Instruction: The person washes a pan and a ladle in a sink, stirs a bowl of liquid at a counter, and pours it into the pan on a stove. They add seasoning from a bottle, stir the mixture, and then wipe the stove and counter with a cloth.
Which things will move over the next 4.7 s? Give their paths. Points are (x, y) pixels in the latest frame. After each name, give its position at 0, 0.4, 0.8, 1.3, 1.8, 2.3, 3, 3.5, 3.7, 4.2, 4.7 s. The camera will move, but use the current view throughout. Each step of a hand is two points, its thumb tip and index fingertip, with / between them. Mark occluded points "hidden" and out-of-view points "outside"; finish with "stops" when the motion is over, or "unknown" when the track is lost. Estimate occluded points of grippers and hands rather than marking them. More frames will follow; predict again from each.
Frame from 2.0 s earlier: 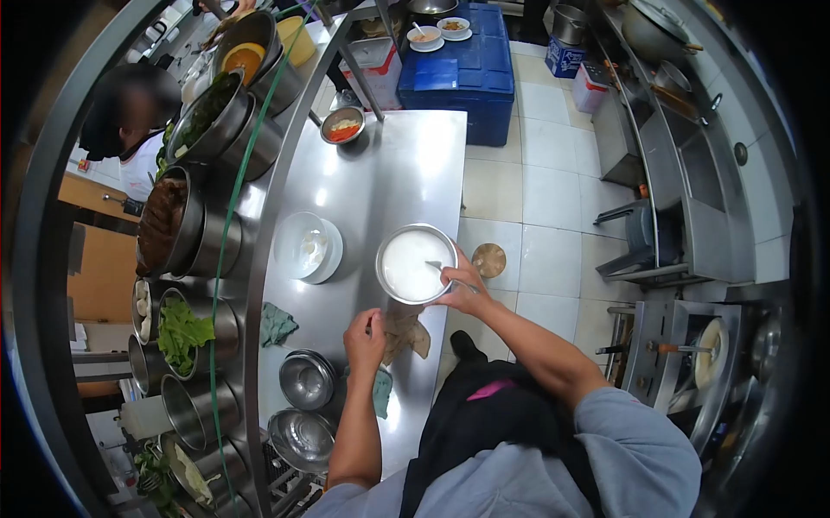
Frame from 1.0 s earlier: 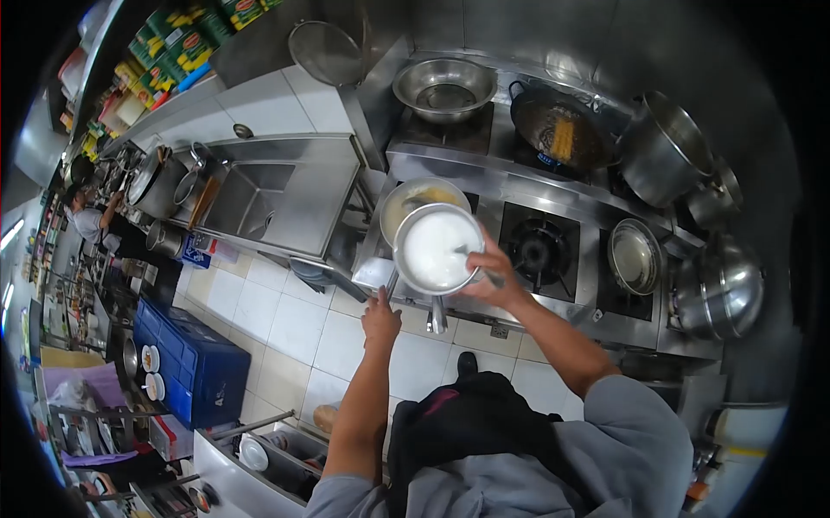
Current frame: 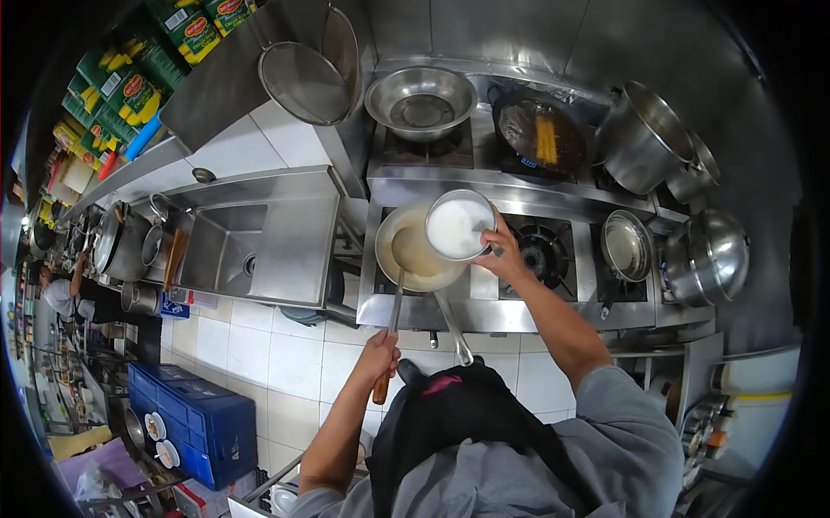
steel ladle with wooden handle: (397, 306) (384, 296) (406, 313) (386, 296) (406, 310) (381, 295) (389, 310) (401, 293) (411, 303) (372, 304) (411, 302)
left hand: (395, 330)/(401, 333) (384, 323)/(376, 308) (397, 328)/(407, 328) (388, 325)/(380, 314) (397, 326)/(405, 325) (384, 322)/(380, 312) (386, 331)/(389, 328) (402, 323)/(401, 314) (400, 321)/(407, 321) (376, 335)/(377, 331) (400, 325)/(407, 321)

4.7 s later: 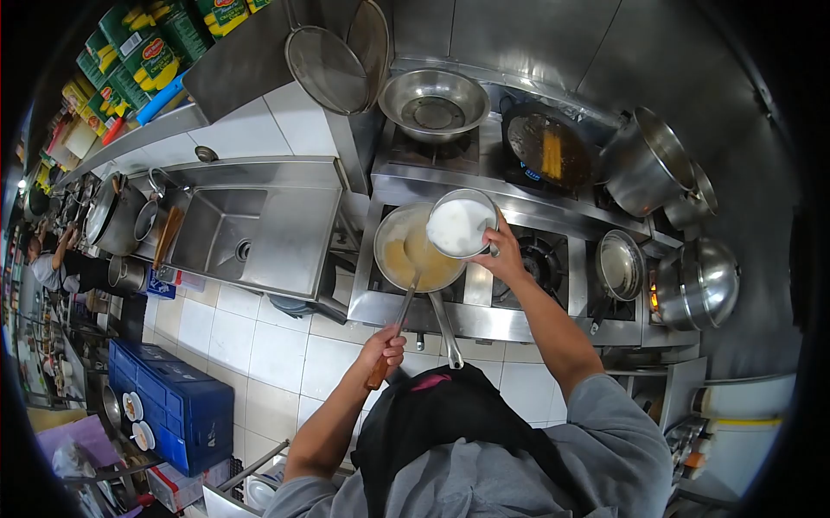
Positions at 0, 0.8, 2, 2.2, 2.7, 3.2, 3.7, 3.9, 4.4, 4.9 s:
steel ladle with wooden handle: (407, 302) (395, 291) (412, 299) (400, 307) (382, 289) (401, 306) (371, 294) (396, 292) (388, 303) (400, 291)
left hand: (395, 323)/(402, 320) (395, 322)/(388, 305) (399, 320)/(406, 320) (391, 322)/(399, 322) (383, 322)/(372, 304) (387, 321)/(394, 324) (372, 328)/(362, 307) (395, 324)/(392, 312) (380, 324)/(384, 322) (397, 323)/(399, 314)

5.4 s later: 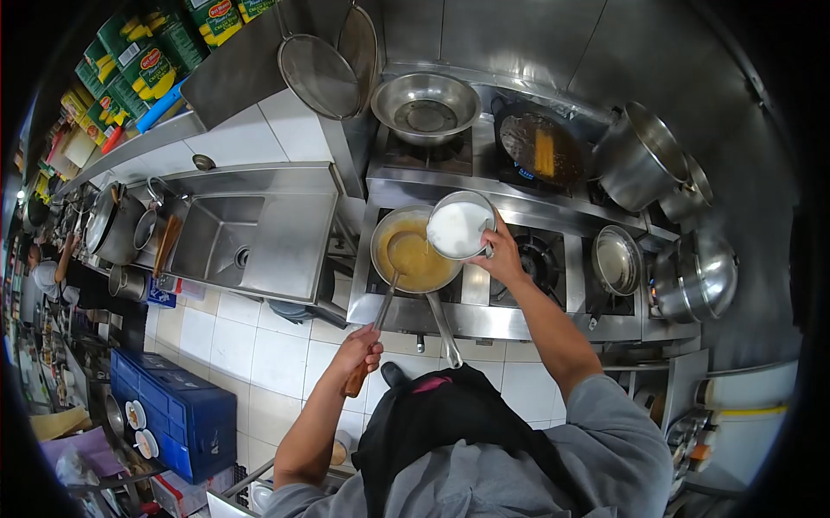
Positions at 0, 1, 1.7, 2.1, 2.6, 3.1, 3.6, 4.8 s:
steel pot of white slurry with spoon: (463, 225) (458, 225) (457, 224) (460, 225) (462, 225) (475, 233) (525, 250) (689, 359)
steel ladle with wooden handle: (385, 306) (383, 307) (401, 305) (373, 304) (404, 302) (377, 302) (408, 284) (419, 303)
left hand: (377, 327)/(381, 326) (377, 332)/(379, 330) (389, 322)/(393, 324) (373, 332)/(373, 324) (393, 322)/(400, 317) (377, 337)/(370, 321) (397, 323)/(392, 298) (417, 338)/(407, 317)
right hand: (468, 258)/(489, 244) (464, 256)/(485, 242) (464, 258)/(485, 242) (466, 257)/(487, 242) (468, 257)/(488, 244) (475, 267)/(502, 257) (516, 291)/(545, 285) (677, 375)/(684, 384)

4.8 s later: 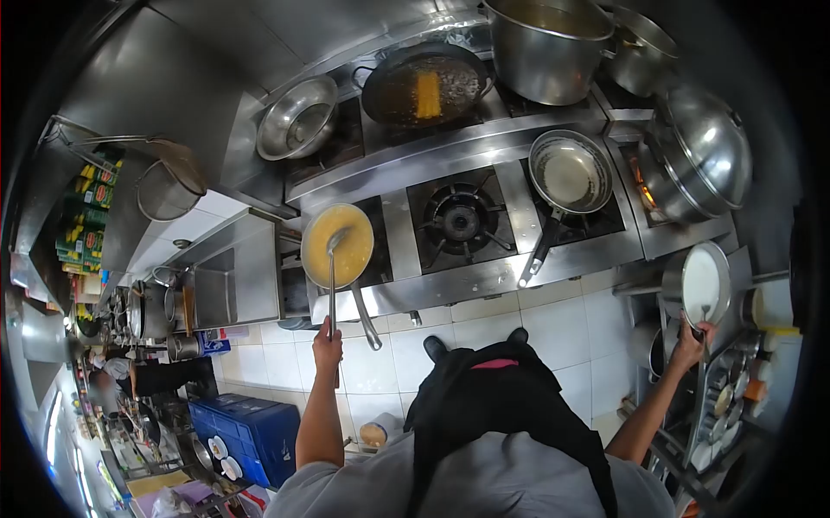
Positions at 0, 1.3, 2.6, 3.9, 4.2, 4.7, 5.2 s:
steel pot of white slurry with spoon: (698, 285) (632, 280) (378, 235) (357, 239) (355, 239) (358, 237) (338, 229)
steel ladle with wooden handle: (332, 299) (305, 308) (314, 312) (305, 301) (313, 308) (302, 300) (304, 319)
left hand: (337, 330)/(327, 314) (316, 329)/(309, 315) (308, 328)/(311, 328) (311, 330)/(306, 315) (306, 328)/(310, 323) (304, 327)/(305, 312) (304, 350)/(304, 334)
right hand: (684, 311)/(695, 324) (623, 316)/(639, 333) (383, 274)/(407, 259) (366, 270)/(382, 259) (362, 271)/(381, 261) (369, 267)/(383, 253) (352, 256)/(363, 242)

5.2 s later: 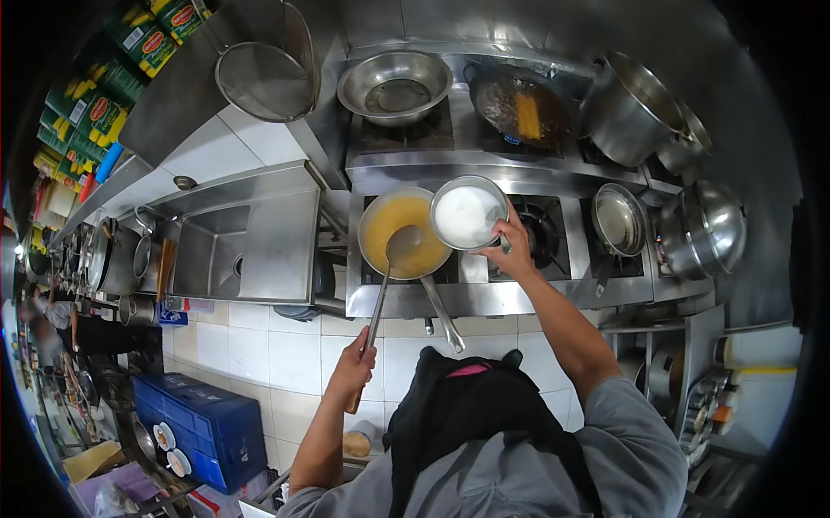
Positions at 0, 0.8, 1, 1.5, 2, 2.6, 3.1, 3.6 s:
steel pot of white slurry with spoon: (469, 214) (464, 214) (463, 213) (462, 213) (469, 213) (562, 217) (693, 295) (703, 350)
steel ladle with wooden handle: (377, 308) (395, 300) (377, 306) (397, 290) (376, 301) (405, 308) (393, 276) (436, 277)
left hand: (375, 347)/(369, 326) (385, 325)/(386, 311) (374, 341)/(369, 320) (391, 312)/(394, 302) (380, 332)/(370, 308) (405, 338)/(394, 318) (399, 316)/(385, 296) (439, 309)/(432, 282)
right hand: (476, 247)/(498, 235) (467, 246)/(489, 231) (466, 246)/(488, 231) (465, 243)/(484, 230) (470, 248)/(493, 233) (571, 262)/(600, 257) (700, 313)/(708, 324) (704, 365)/(703, 362)

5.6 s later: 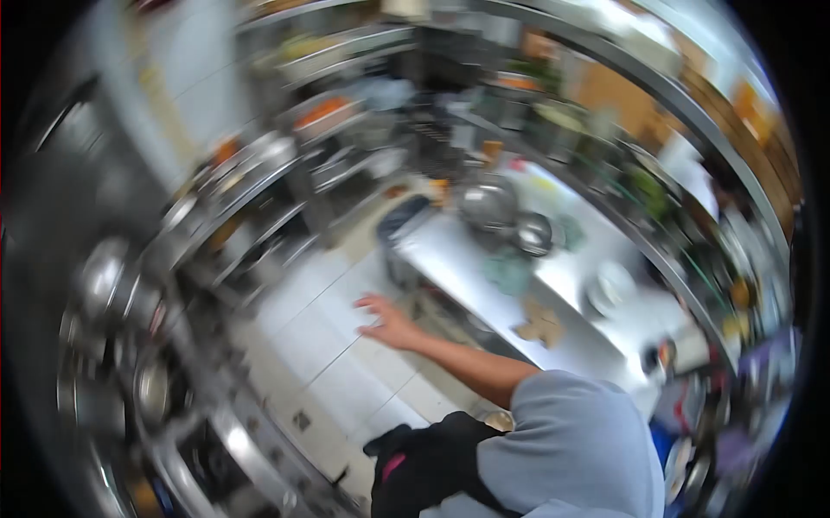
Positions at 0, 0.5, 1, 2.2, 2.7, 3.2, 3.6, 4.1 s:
translucent squeeze bottle of yellow liquid: hidden hidden hidden (268, 442) (242, 483) (249, 481) (239, 475) (234, 501)

